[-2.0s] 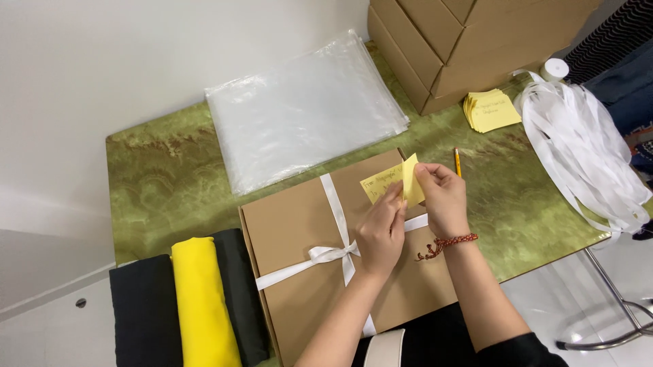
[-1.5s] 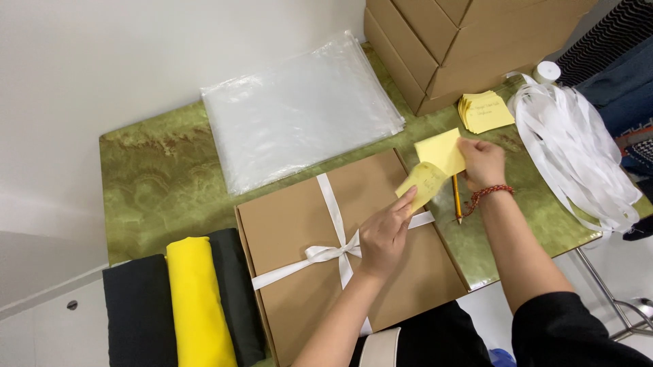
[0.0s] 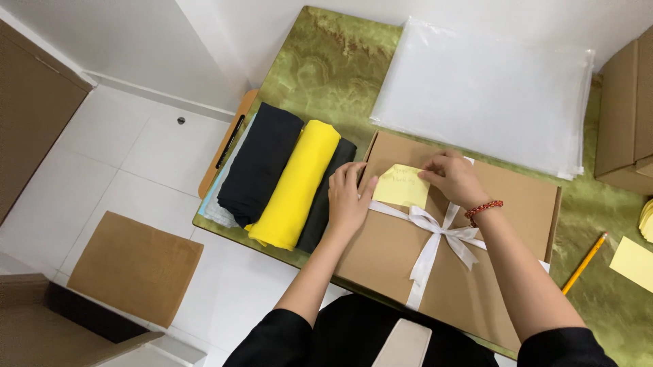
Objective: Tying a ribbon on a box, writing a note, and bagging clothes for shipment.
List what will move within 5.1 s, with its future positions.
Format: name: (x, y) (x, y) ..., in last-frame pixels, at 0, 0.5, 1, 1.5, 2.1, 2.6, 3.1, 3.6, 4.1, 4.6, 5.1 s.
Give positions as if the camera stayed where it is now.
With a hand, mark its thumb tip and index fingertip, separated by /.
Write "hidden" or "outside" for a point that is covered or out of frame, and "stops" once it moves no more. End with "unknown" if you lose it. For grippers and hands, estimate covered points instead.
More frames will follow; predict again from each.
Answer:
yellow handwritten sticky note: (401, 187) (409, 185) (397, 195) (404, 197) (397, 197) (394, 197) (396, 198) (396, 199) (397, 193) (411, 161) outside
cardboard box with white ribbon: (445, 234) (445, 234) (445, 234) (445, 234) (445, 234) (445, 234) (445, 234) (445, 234) (442, 233) (462, 208) (407, 32)
left hand: (377, 179)/(364, 165) (382, 192)/(369, 165) (375, 196)/(360, 158) (393, 203)/(402, 195) (390, 205)/(390, 188) (389, 197)/(383, 177) (380, 198)/(372, 176) (366, 195)/(367, 169) (368, 184)/(357, 180) (358, 152)/(373, 148) (307, 97)/(287, 94)
right hand: (422, 177)/(424, 171) (429, 175)/(431, 169) (415, 191)/(420, 182) (410, 195)/(414, 174) (403, 211)/(410, 189) (401, 208)/(407, 187) (407, 207)/(422, 191) (454, 214)/(473, 193) (530, 276)/(511, 283) (556, 280)/(543, 277) (497, 81)/(484, 78)

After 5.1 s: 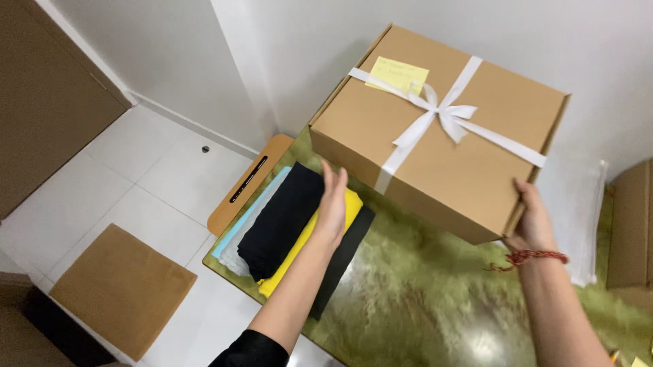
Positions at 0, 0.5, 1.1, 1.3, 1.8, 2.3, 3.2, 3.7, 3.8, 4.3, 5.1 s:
yellow handwritten sticky note: (398, 77) (336, 76) (327, 87) stops
cardboard box with white ribbon: (437, 124) (359, 109) (352, 112) stops
clear plastic zip bag: (571, 219) (571, 219) (571, 219) (571, 219) (571, 219) (619, 172) (552, 270) (532, 280) (531, 281) (513, 280) (535, 299)
left hand: (342, 170)/(321, 160) (373, 156)/(346, 155) (383, 180)/(356, 159) (406, 185)/(381, 168) (443, 266)/(438, 236) (436, 278)/(443, 241) (461, 327)/(454, 327) (446, 315)/(439, 315) (446, 314)/(440, 317) (427, 297)/(427, 303) (491, 343)/(485, 325)
right hand: (516, 183)/(503, 176) (408, 142)/(405, 151) (442, 174)/(441, 169) (549, 231)/(549, 224) (582, 289)/(590, 288) (588, 278)/(592, 280) (462, 316)/(453, 324) (448, 311)/(435, 324) (450, 310)/(438, 323) (508, 321)/(496, 323) (596, 359)/outside

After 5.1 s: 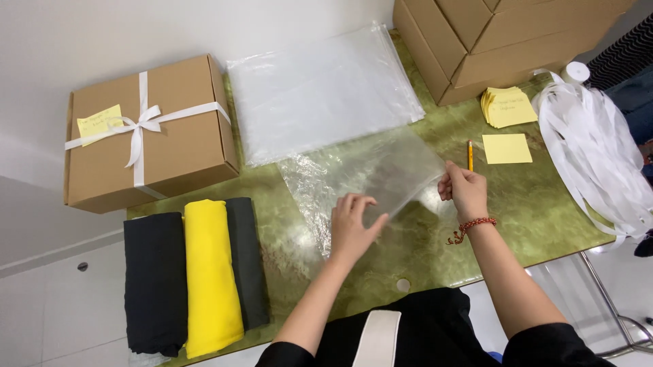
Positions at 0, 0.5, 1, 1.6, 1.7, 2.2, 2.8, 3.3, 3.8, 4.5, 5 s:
clear plastic zip bag: (352, 173) (356, 172) (357, 165) (341, 144) (340, 141) (330, 139) (331, 149) (331, 149) (331, 149) (331, 149) (321, 148)
rolled navy-black garment: (156, 281) (156, 281) (156, 281) (156, 281) (156, 281) (156, 281) (160, 272) (124, 262) (326, 205) (406, 216) (400, 213)
left hand: (386, 215)/(374, 206) (368, 217)/(371, 210) (349, 213)/(360, 199) (340, 200)/(350, 186) (340, 207)/(352, 190) (331, 209)/(338, 185) (181, 259)/(130, 273) (138, 259)/(115, 237) (337, 195)/(305, 173) (326, 215)/(333, 199) (341, 222)/(346, 212)
right hand: (446, 164)/(440, 182) (456, 160)/(447, 178) (350, 206)/(349, 194) (325, 188)/(335, 154) (316, 170)/(318, 127) (336, 192)/(323, 164) (331, 234)/(334, 188) (262, 207)/(253, 213) (355, 175)/(318, 195) (404, 199)/(414, 188) (400, 195)/(401, 186)

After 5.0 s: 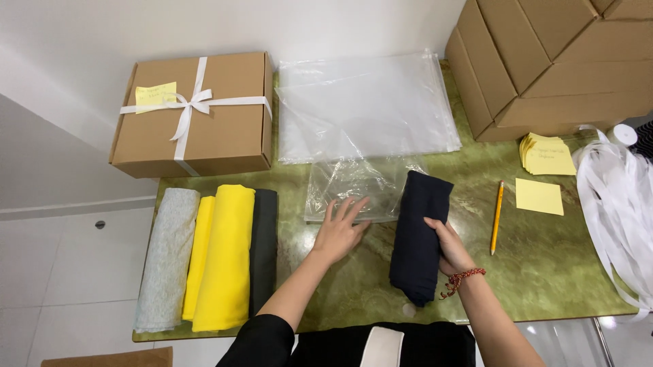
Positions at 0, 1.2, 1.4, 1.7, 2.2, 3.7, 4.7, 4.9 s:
clear plastic zip bag: (357, 158) (392, 164) (390, 162) (380, 164) (361, 141) (351, 176) (352, 179) (356, 184)
rolled navy-black garment: (420, 236) (411, 191) (402, 179) (379, 172) (336, 109) (337, 118) stops
left hand: (359, 233)/(366, 224) (376, 220)/(394, 199) (335, 195)/(323, 201) (333, 214)/(336, 220) (324, 218)/(326, 229) (327, 192)/(308, 173) (317, 185)/(299, 166) (326, 188)/(312, 168)
right hand: (423, 220)/(424, 211) (418, 176)/(410, 183) (411, 165)/(402, 176) (389, 163)/(383, 172) (347, 106)/(333, 113) (397, 174)/(402, 154) (371, 168)/(376, 151) (411, 188)/(418, 169)

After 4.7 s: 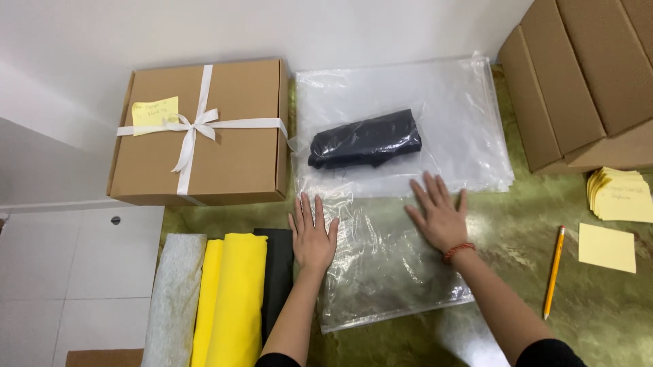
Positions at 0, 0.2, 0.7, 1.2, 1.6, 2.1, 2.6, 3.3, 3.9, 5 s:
clear plastic zip bag: (380, 216) (383, 221) (372, 223) (374, 227) (376, 231) (373, 228) (372, 230) (373, 229) (386, 215) (384, 235)
rolled navy-black garment: (364, 140) (364, 140) (364, 140) (364, 140) (364, 140) (364, 140) (364, 140) (364, 140) (364, 140) (375, 158)
left hand: (338, 220)/(318, 197) (348, 224)/(333, 201) (468, 314)/(468, 282) (460, 274)/(457, 264) (471, 259)/(460, 260) (467, 261)/(455, 270) (472, 257)/(463, 265) (462, 257)/(459, 267) (395, 283)/(389, 289) (315, 229)/(297, 225)
right hand: (403, 204)/(409, 181) (450, 230)/(459, 206) (486, 290)/(479, 291) (471, 267)/(468, 260) (470, 255)/(465, 259) (470, 250)/(464, 253) (475, 236)/(469, 244) (464, 234)/(463, 250) (531, 211)/(517, 219) (446, 213)/(447, 216)

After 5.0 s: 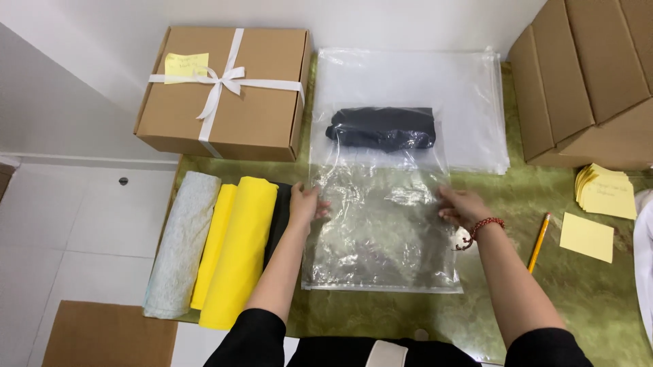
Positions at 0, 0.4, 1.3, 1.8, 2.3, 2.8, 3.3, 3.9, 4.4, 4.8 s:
clear plastic zip bag: (382, 199) (389, 190) (394, 173) (389, 210) (393, 218) (397, 225) (414, 235) hidden hidden hidden
rolled navy-black garment: (382, 128) (382, 126) (390, 158) (390, 179) (397, 193) (404, 203) (429, 215) hidden hidden hidden
left hand: (319, 186)/(302, 185) (322, 180)/(322, 190) (316, 174)/(316, 173) (324, 223)/(323, 230) (324, 224)/(321, 228) (320, 229)/(318, 238) (418, 187)/(416, 169) outside outside outside
right hand: (441, 187)/(442, 193) (449, 176)/(443, 185) (481, 190)/(474, 176) (459, 236)/(460, 243) (458, 240)/(460, 247) (469, 258)/(470, 261) outside unknown

